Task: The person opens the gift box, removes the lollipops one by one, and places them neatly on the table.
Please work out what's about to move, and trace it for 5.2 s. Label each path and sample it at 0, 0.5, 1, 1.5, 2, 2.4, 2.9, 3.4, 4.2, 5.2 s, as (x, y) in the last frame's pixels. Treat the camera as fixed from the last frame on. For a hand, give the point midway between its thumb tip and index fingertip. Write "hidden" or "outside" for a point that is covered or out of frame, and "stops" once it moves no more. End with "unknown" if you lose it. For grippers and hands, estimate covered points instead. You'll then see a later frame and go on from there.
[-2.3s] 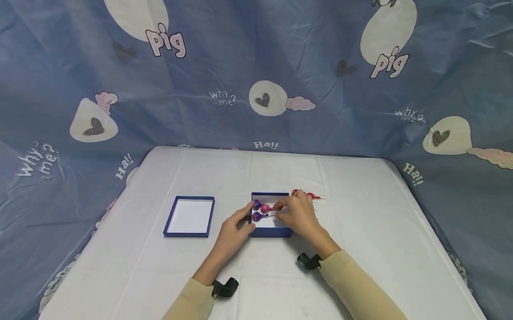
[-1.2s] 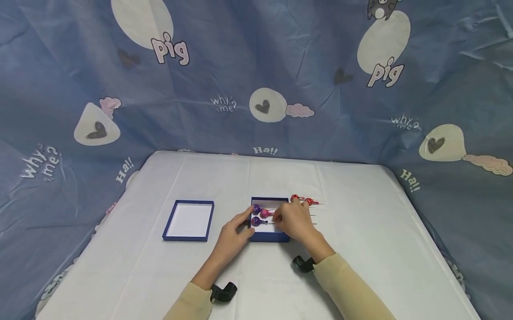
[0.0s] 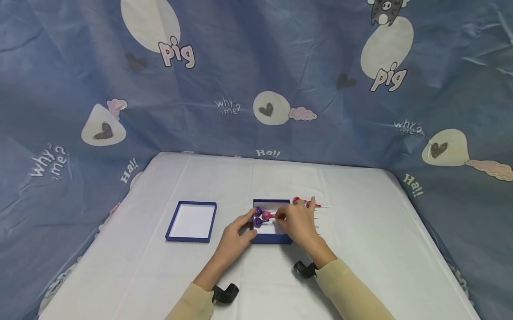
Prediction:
purple lollipop: (259, 222) (259, 221) (263, 221) (269, 212) (285, 199) (304, 195) (314, 204) (316, 210) stops
right hand: (272, 219) (271, 216) (270, 212) (275, 203) (293, 192) (312, 189) (321, 198) (324, 203) (324, 212) (325, 214)

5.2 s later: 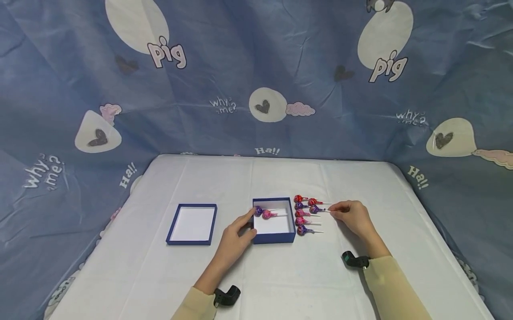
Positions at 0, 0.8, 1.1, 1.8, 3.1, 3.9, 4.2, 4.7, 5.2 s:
right hand: (326, 211) (328, 209) (320, 203) (297, 200) (266, 206) (261, 210) stops

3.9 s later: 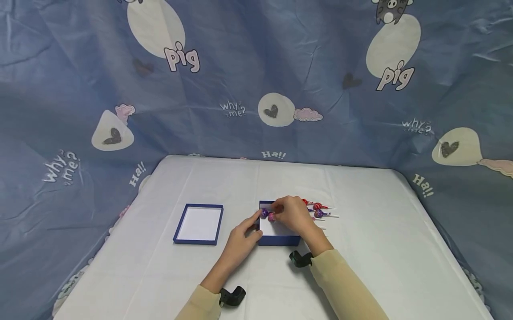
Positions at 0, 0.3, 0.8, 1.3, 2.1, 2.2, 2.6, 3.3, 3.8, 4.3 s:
pink lollipop: (273, 217) (272, 218) (271, 217) (273, 214) (289, 204) (293, 203) (305, 204) (320, 214) (323, 220) (323, 223)
right hand: (267, 212) (269, 215) (267, 216) (270, 213) (286, 204) (290, 203) (302, 204) (316, 213) (320, 219) (319, 222)

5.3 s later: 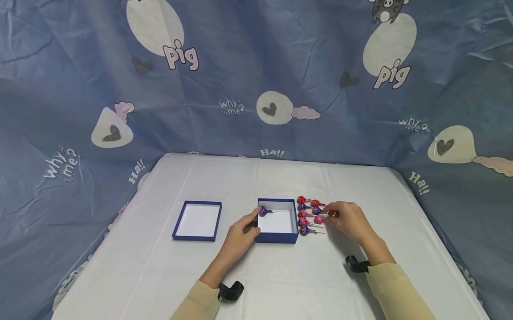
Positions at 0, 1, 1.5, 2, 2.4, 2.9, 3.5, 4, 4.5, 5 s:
right hand: (320, 215) (313, 206) (304, 202) (287, 203) (278, 205) (267, 208) (262, 210) (261, 213) (261, 219) (260, 219)

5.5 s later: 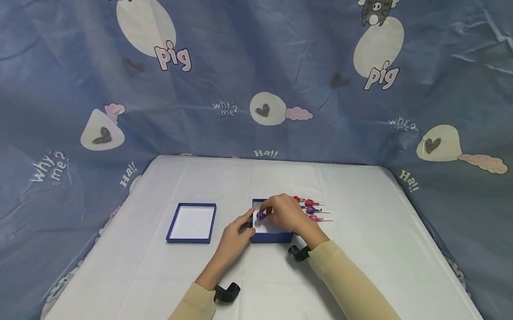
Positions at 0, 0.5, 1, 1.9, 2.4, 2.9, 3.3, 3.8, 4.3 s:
purple lollipop: (262, 214) (270, 207) (285, 203) (309, 219) (314, 225) stops
right hand: (258, 214) (266, 207) (282, 204) (306, 218) (311, 224) (313, 227) stops

